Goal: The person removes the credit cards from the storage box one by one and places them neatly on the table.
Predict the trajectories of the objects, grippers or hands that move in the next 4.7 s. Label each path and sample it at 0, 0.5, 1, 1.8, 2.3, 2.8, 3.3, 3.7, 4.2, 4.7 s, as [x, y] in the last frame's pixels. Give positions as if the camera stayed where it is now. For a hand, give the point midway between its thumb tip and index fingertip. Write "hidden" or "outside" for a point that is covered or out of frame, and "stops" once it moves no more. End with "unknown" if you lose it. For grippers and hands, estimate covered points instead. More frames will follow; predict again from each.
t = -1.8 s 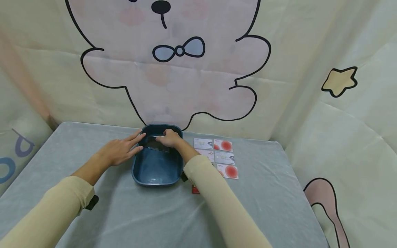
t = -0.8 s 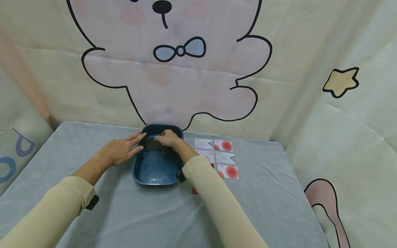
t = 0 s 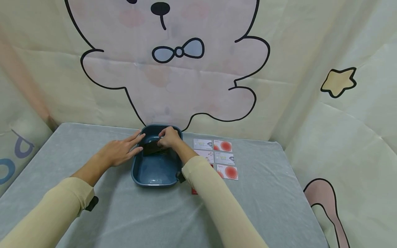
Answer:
plain black card: [153, 147] [156, 147] [159, 140] [182, 133] [198, 140] [207, 147] [219, 161] [222, 174] [228, 182] [229, 185]
right hand: [160, 141] [159, 142] [167, 140] [186, 130] [201, 133] [214, 138] [225, 157] [228, 170] [233, 177] [236, 183]

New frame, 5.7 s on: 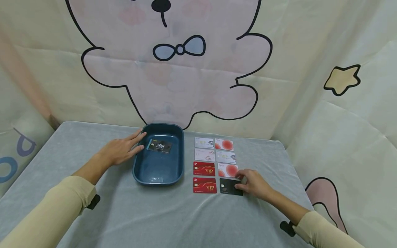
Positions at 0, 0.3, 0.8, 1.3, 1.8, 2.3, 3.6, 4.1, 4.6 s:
right hand: [237, 184] [236, 175] [212, 141] [185, 125] [172, 129] [167, 134] [164, 135] [164, 135] [161, 141]

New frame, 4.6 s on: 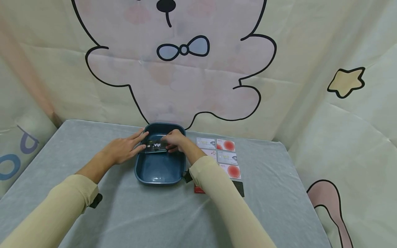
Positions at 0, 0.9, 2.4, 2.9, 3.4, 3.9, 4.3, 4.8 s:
black card with white Vip lettering: [156, 147] [155, 151] [178, 161] [192, 193] [203, 206] [206, 207] stops
right hand: [164, 140] [165, 145] [189, 155] [202, 186] [213, 199] [217, 203] [217, 202] [217, 198]

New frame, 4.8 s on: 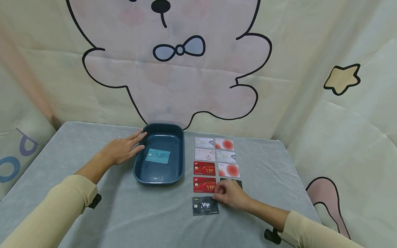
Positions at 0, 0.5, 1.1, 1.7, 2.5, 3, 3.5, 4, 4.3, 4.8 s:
right hand: [215, 197] [209, 158] [180, 140] [168, 146] [165, 149] [162, 149] [166, 144] [163, 144] stops

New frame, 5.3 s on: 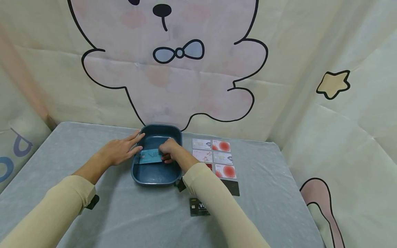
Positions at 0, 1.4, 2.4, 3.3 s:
teal VIP card: [151, 156] [172, 159] [222, 190] [231, 204]
right hand: [162, 150] [183, 152] [232, 184] [242, 199]

